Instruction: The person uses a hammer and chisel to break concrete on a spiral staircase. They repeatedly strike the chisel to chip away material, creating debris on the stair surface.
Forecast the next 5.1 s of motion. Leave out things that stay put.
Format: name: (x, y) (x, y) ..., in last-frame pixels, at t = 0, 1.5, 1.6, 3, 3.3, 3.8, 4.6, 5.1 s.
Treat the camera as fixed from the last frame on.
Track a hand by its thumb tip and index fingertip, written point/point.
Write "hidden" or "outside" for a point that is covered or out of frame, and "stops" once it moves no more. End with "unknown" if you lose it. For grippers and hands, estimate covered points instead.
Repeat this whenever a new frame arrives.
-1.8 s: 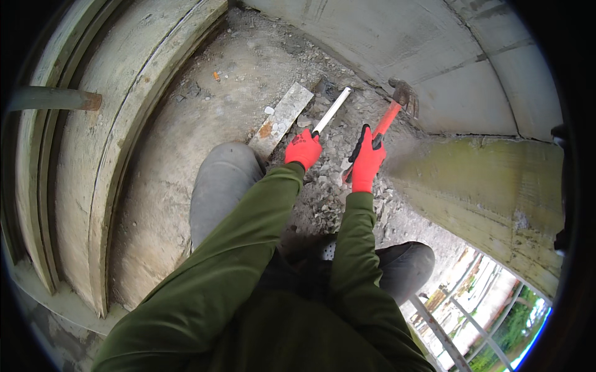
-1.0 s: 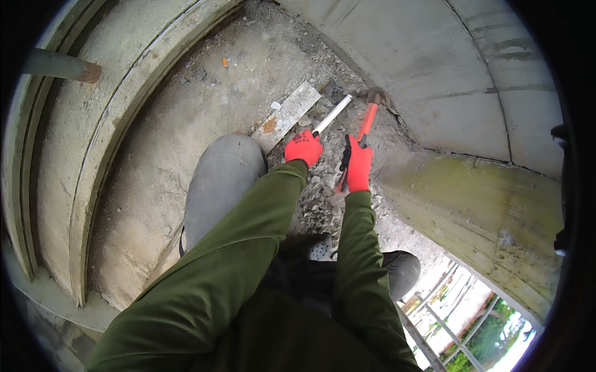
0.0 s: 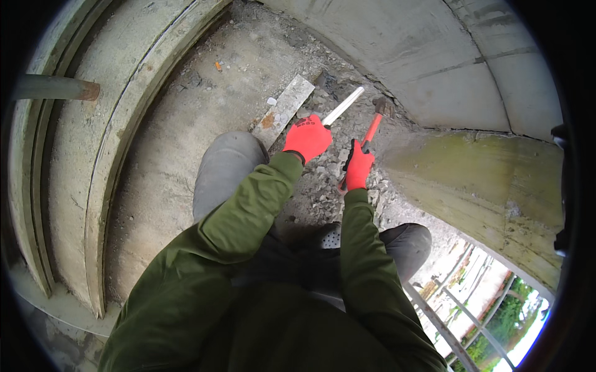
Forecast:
red-handled claw hammer: (370, 136) (333, 143) (333, 144) (341, 104) (327, 120) (335, 154) (325, 157) (323, 156)
white plastic pipe: (339, 110) (268, 88) (272, 88) (281, 85) (278, 87) (322, 102) (342, 112) (327, 90)
left hand: (326, 128)/(316, 126) (237, 112)/(237, 95) (241, 111)/(242, 94) (260, 106)/(257, 93) (257, 111)/(252, 93) (300, 111)/(300, 94) (320, 122)/(314, 112) (313, 95)/(302, 101)
right hand: (356, 140)/(354, 151) (333, 139)/(318, 153) (334, 141)/(318, 153) (337, 102)/(319, 120) (319, 119)/(315, 138) (323, 156)/(320, 169) (314, 166)/(313, 174) (313, 167)/(312, 176)

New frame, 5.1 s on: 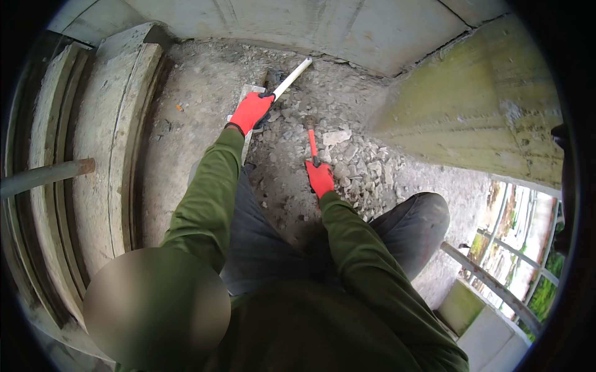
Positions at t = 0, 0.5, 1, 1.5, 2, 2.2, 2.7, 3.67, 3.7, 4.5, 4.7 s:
red-handled claw hammer: (313, 149) (314, 142) (315, 134) (336, 125) (342, 102) (343, 92) (337, 79) (355, 74) (345, 80) (356, 73) (347, 74)
white plastic pipe: (284, 86) (287, 83) (285, 91) (302, 100) (309, 96) stops
left hand: (272, 97)/(267, 106) (274, 100)/(269, 108) (279, 110)/(279, 113) (297, 125)/(293, 125) (307, 122)/(305, 120) (310, 123)/(307, 121) (315, 125)/(309, 124) stops
right hand: (306, 162)/(311, 171) (310, 154)/(316, 162) (311, 146)/(320, 152) (332, 125)/(334, 148) (343, 109)/(342, 131) (344, 102)/(344, 121) (340, 92)/(347, 105) (349, 83)/(351, 100) (347, 87)/(351, 103) (351, 81)/(352, 100) (349, 76)/(351, 99)

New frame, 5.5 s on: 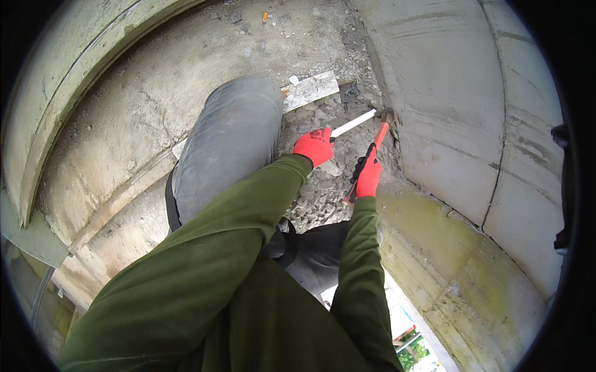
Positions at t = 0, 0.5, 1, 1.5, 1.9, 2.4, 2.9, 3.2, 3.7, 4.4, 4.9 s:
red-handled claw hammer: (376, 144) (387, 140) (391, 139) (392, 143) hidden hidden hidden hidden hidden hidden hidden
white plastic pipe: (348, 126) (349, 126) (347, 125) (350, 126) hidden hidden hidden hidden hidden (413, 51) outside
left hand: (332, 146)/(327, 139) (331, 141)/(326, 132) (330, 143)/(325, 137) (334, 144)/(327, 136) (340, 138)/(335, 129) (241, 106)/(232, 86) (256, 85)/(252, 62) (365, 102)/(368, 68) (350, 111)/(349, 81) (325, 91)/(322, 73) (278, 57)/(272, 56)
right hand: (374, 149)/(361, 163) (387, 140)/(374, 152) (388, 148)/(372, 159) (389, 150)/(372, 161) (382, 163)/(402, 159) (344, 129)/(342, 124) (311, 121)/(316, 114) (322, 132)/(327, 125) (311, 131)/(317, 125) (305, 132)/(310, 127) (301, 132)/(305, 127)

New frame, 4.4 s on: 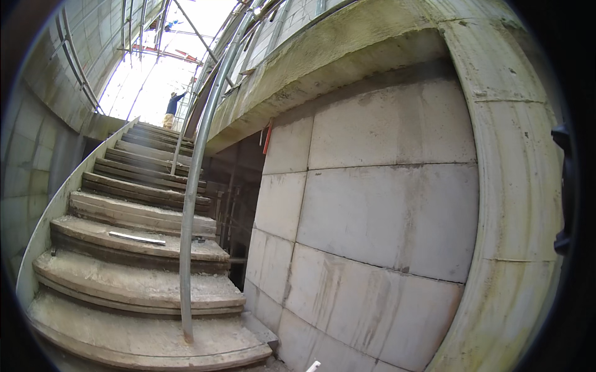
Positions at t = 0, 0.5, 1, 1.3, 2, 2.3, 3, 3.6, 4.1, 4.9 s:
white plastic pipe: (313, 367) (253, 360) (252, 366) (250, 371) (236, 370) outside outside outside outside outside

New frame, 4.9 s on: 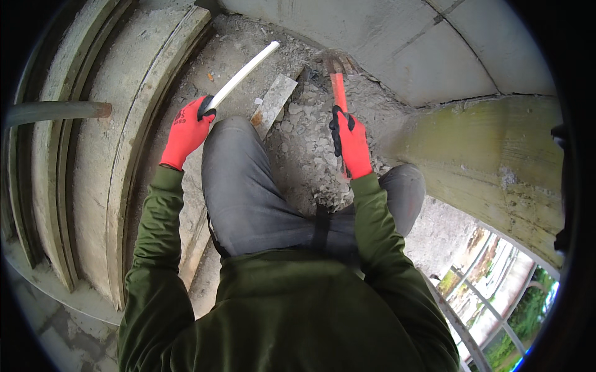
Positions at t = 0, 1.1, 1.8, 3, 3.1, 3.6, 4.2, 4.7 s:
red-handled claw hammer: (341, 106) (363, 115) (378, 102) (391, 83) (409, 94) (387, 96) (374, 107) (368, 105)
white plastic pipe: (237, 80) (331, 108) (338, 110) (335, 114) (336, 114) (334, 107) (331, 111) (331, 112)
left hand: (211, 112)/(208, 97) (321, 134)/(315, 133) (332, 138)/(324, 137) (327, 138)/(322, 138) (329, 140)/(324, 140) (330, 129)/(322, 134) (325, 138)/(315, 139) (327, 136)/(317, 136)
right hand: (336, 112)/(334, 129) (363, 119)/(354, 135) (374, 109)/(370, 120) (376, 88)/(374, 105) (383, 90)/(381, 105) (383, 103)/(375, 115) (375, 110)/(366, 126) (367, 111)/(362, 126)

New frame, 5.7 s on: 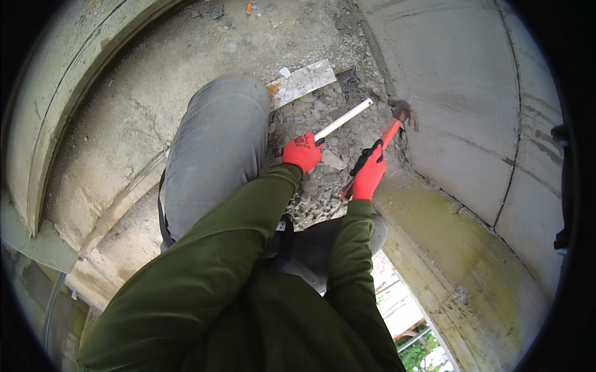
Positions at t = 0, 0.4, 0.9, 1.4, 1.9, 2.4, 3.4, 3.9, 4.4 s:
red-handled claw hammer: (385, 139) (377, 134) (403, 134) (405, 146) (362, 139) (342, 141) (344, 154) stops
white plastic pipe: (339, 122) (339, 124) (338, 123) (339, 123) (336, 122) (319, 109) (335, 102) (338, 107) (341, 107)
left hand: (318, 147)/(308, 142) (321, 147)/(311, 143) (323, 146)/(311, 145) (324, 145)/(312, 143) (326, 142)/(312, 140) (300, 113)/(285, 115) (312, 114)/(303, 109) (314, 117)/(306, 106) (316, 116)/(308, 107)
right hand: (379, 146)/(365, 154) (371, 139)/(362, 150) (395, 140)/(379, 145) (393, 145)/(379, 149) (359, 136)/(348, 151) (335, 144)/(328, 151) (339, 147)/(331, 158) (347, 147)/(331, 156) (353, 147)/(332, 154)

